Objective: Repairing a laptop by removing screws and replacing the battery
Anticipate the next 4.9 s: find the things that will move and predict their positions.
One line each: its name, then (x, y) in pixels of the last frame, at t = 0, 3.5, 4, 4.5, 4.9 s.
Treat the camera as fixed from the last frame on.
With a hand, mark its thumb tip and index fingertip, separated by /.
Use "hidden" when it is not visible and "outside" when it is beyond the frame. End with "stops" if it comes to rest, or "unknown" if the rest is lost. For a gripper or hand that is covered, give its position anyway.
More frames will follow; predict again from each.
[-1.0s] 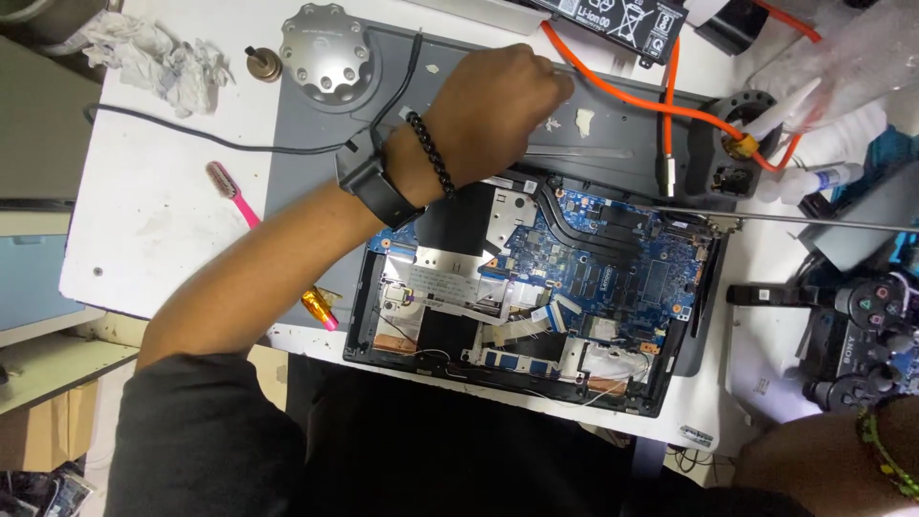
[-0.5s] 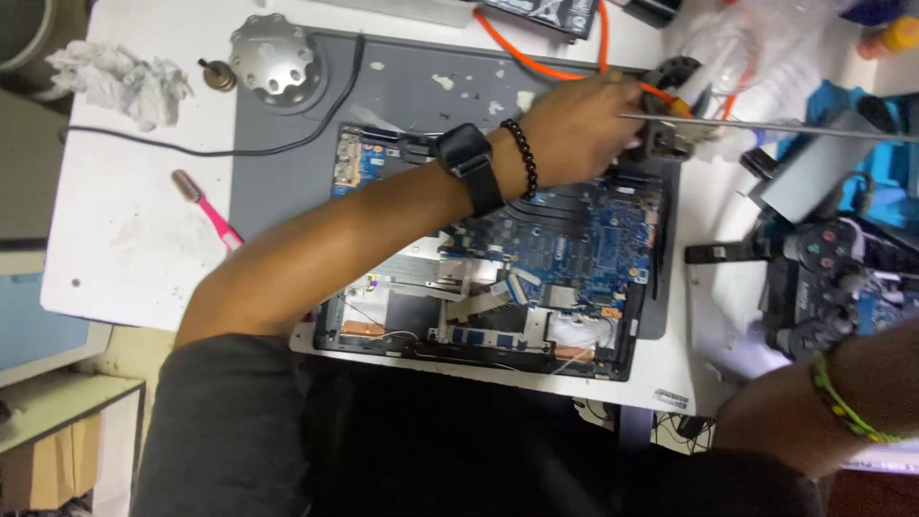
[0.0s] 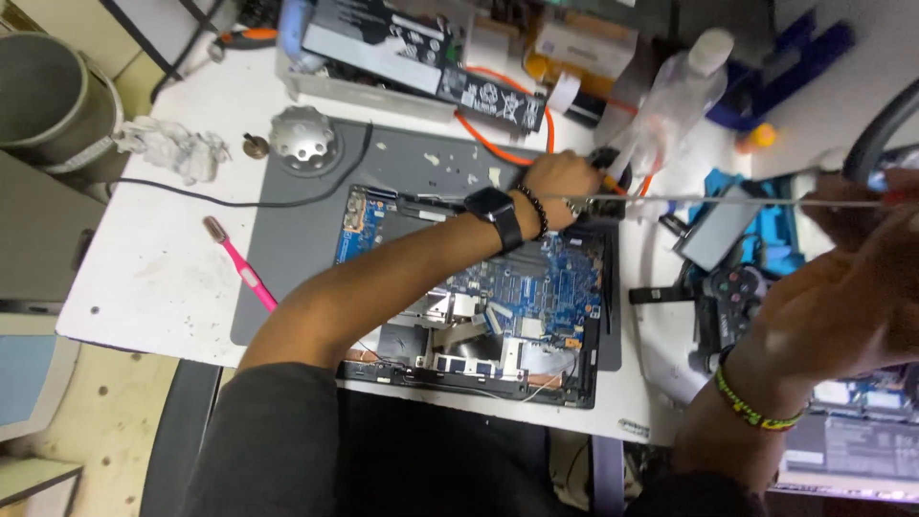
long red-handled screwdriver: (783, 203) (648, 211) (676, 196) (710, 199) (713, 183)
left hand: (584, 189)/(580, 195) (470, 164)/(490, 159) (476, 169)/(488, 156) (462, 159)/(497, 152) (453, 151)/(497, 162)

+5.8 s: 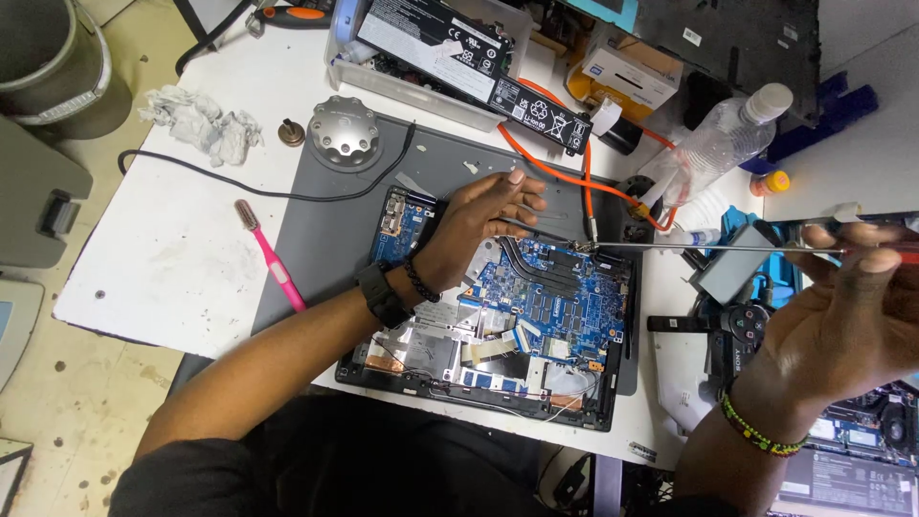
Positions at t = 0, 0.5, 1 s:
long red-handled screwdriver: (761, 248) (756, 250) (735, 277)
left hand: (515, 174)/(543, 192) (528, 189)/(549, 198) (551, 298)/(561, 269)
right hand: (886, 246)/(872, 238) (884, 252)/(869, 247) (814, 304)/(772, 293)

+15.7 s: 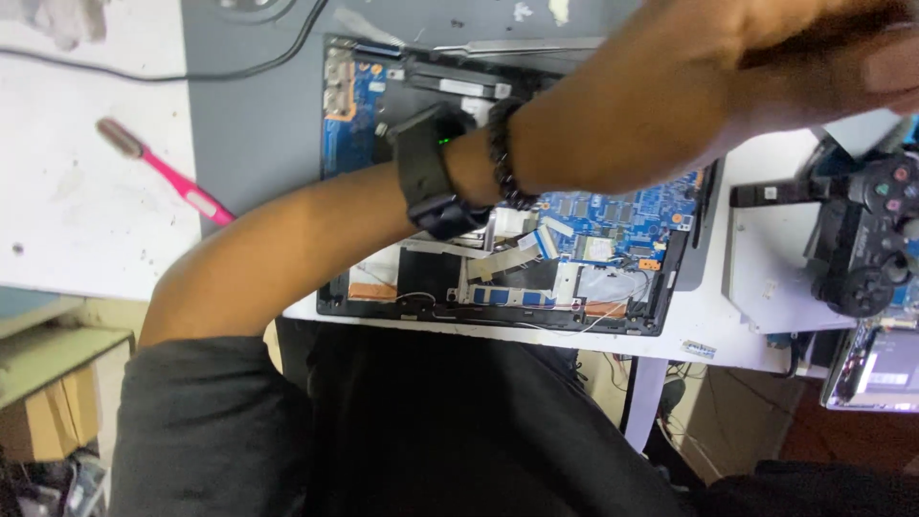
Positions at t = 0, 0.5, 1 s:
long red-handled screwdriver: hidden (906, 94) (878, 78)
left hand: (874, 86)/(913, 96) (797, 126)/(804, 124) (854, 69)/(794, 72)

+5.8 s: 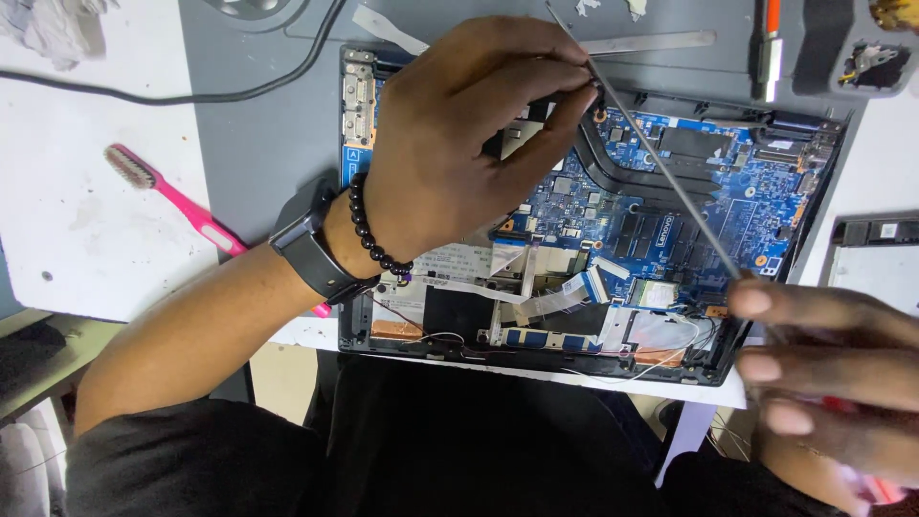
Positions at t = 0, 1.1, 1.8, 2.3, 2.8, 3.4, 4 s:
long red-handled screwdriver: (725, 258) (653, 282) (772, 259) outside (908, 176) outside outside
left hand: (585, 95)/(580, 78) (570, 99)/(566, 99) (561, 91)/(546, 82) (565, 71)/(577, 14) (552, 51)/outside (558, 52)/outside (551, 50)/outside
right hand: (777, 445)/(793, 419) (671, 391)/(685, 414) (780, 377)/(780, 348) outside outside outside outside

